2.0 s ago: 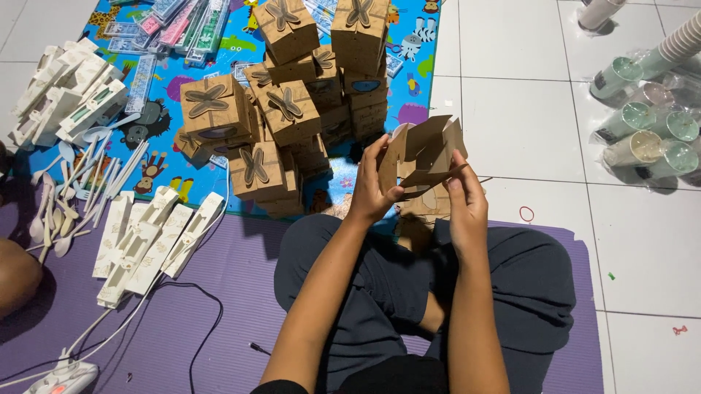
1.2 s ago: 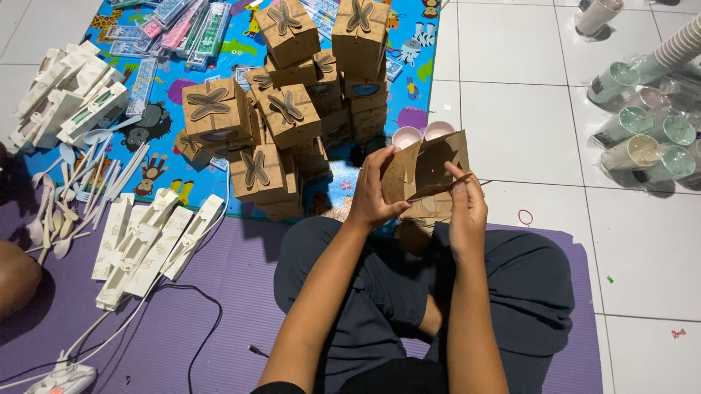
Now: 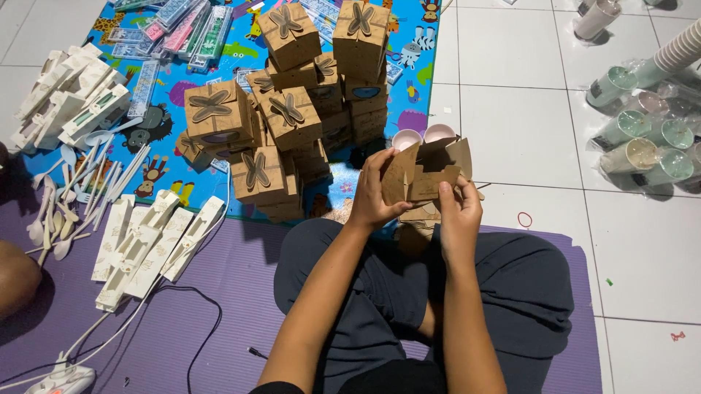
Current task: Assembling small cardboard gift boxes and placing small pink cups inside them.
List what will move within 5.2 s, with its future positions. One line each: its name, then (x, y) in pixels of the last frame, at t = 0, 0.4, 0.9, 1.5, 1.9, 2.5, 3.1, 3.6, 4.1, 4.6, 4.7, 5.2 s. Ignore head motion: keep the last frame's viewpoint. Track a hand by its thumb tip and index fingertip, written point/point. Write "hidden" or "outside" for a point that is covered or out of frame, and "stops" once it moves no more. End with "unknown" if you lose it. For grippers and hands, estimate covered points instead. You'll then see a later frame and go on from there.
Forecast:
small brown cardboard gift box: (425, 175) (426, 170) (426, 169) (423, 167) (421, 164) (418, 163) (413, 159) (415, 160) (414, 159) (407, 153) (406, 153) (392, 149)
left hand: (414, 209)/(392, 149) (408, 202)/(387, 147) (407, 200)/(388, 147) (401, 195)/(382, 145) (401, 193)/(384, 144) (386, 186)/(381, 142) (380, 179)/(376, 140) (385, 182)/(379, 142) (384, 187)/(381, 142) (380, 176)/(376, 140) (379, 175)/(374, 139) (359, 161)/(362, 134)
right hand: (443, 184)/(446, 173) (435, 185)/(451, 171) (435, 185)/(459, 166) (428, 190)/(460, 162) (426, 193)/(442, 167) (421, 193)/(427, 173) (421, 193)/(431, 172) (415, 197)/(430, 168) (416, 196)/(428, 173) (410, 186)/(417, 164) (408, 182)/(415, 161) (400, 177)/(404, 160)

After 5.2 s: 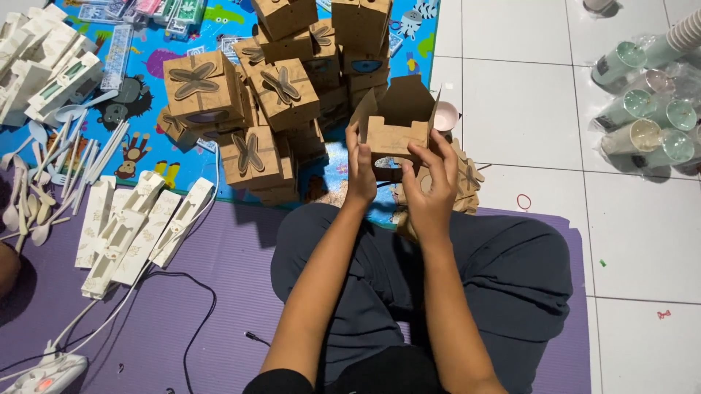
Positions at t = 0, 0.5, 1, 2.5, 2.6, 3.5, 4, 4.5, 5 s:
small brown cardboard gift box: (399, 130) (400, 132) (409, 140) (433, 139) stops
left hand: (363, 143)/(364, 112) (351, 137)/(362, 113) (361, 135)/(381, 118) (430, 179)/(409, 128) (429, 177)/(408, 126) (420, 172)/(407, 130) stops
right hand: (408, 162)/(413, 143) (405, 172)/(454, 120) (408, 172)/(468, 118) (456, 164)/(477, 133) (459, 156)/(466, 137) (447, 135)/(455, 135) (443, 130)/(448, 132) (441, 124)/(443, 124) (448, 127)/(443, 117)

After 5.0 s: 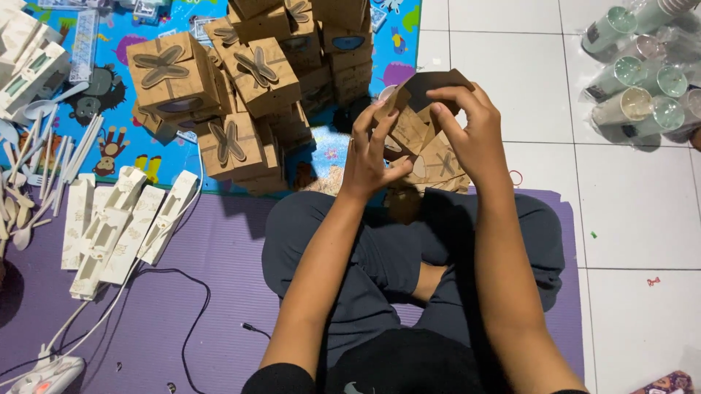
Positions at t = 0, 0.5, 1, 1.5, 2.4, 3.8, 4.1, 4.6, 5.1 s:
small brown cardboard gift box: (416, 116) (418, 113) (418, 114) (418, 113) (415, 131) (408, 113) (403, 111) (408, 110) (410, 111)
left hand: (411, 151)/(397, 112) (412, 149)/(398, 113) (415, 152)/(398, 113) (414, 152)/(396, 109) (388, 145)/(378, 98) (403, 141)/(362, 98) (410, 146)/(368, 95) (411, 150)/(391, 107) (401, 147)/(396, 111)
right hand: (434, 102)/(428, 92) (433, 103)/(427, 102) (434, 109)/(422, 98) (436, 124)/(441, 93) (427, 156)/(447, 88) (413, 140)/(443, 100) (407, 146)/(434, 106) (463, 111)/(465, 89) (445, 107)/(446, 77)

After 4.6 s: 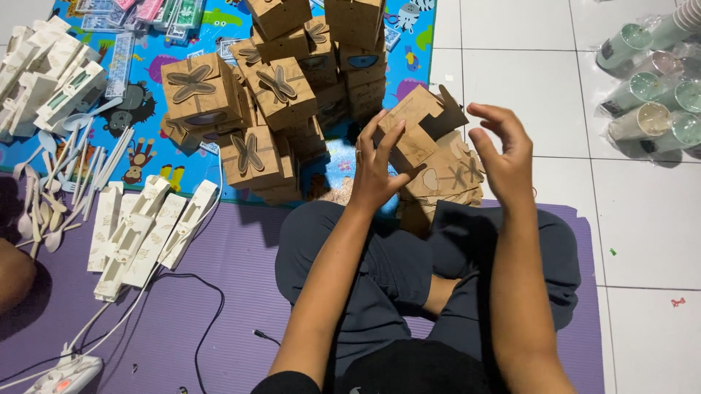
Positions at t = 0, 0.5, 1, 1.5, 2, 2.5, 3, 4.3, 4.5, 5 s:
small brown cardboard gift box: (418, 126) (420, 127) (414, 127) (412, 126) (409, 127) (410, 130) (412, 136) (409, 134) (407, 132) (397, 132)
left hand: (422, 163)/(403, 123) (412, 161)/(407, 126) (410, 157)/(399, 123) (409, 155)/(397, 121) (406, 155)/(395, 120) (398, 159)/(400, 123) (398, 160)/(407, 123) (404, 159)/(406, 126) stops
right hand: (471, 127)/(473, 105) (453, 123)/(455, 95) (449, 124)/(439, 108) (447, 120)/(436, 112) (443, 125)/(436, 121) (443, 138)/(438, 132) (447, 146)/(437, 138) (448, 141)/(444, 124) (450, 134)/(450, 121) (434, 129)/(437, 120)

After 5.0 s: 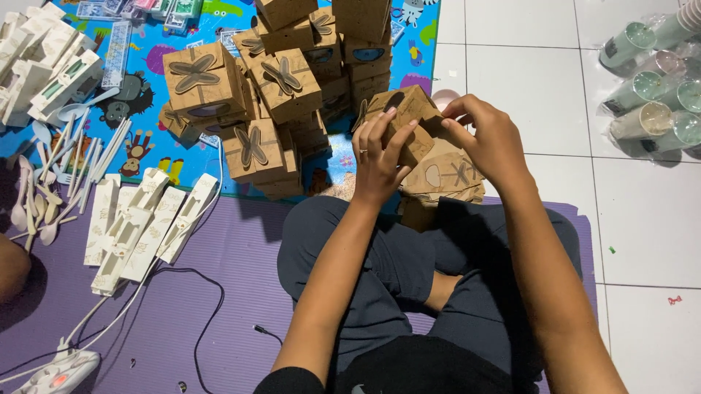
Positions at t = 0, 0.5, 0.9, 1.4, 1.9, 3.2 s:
small brown cardboard gift box: (404, 127) (403, 128) (402, 128) (401, 127) (401, 127) (421, 142)
left hand: (407, 150)/(415, 122) (402, 151)/(413, 122) (397, 152)/(412, 122) (396, 153)/(411, 123) (397, 153)/(412, 124) (434, 161)/(433, 152)
right hand: (442, 124)/(446, 115) (446, 135)/(441, 123) (447, 135)/(440, 128) (435, 141)/(431, 129) (432, 141)/(426, 130) (442, 173)/(444, 152)

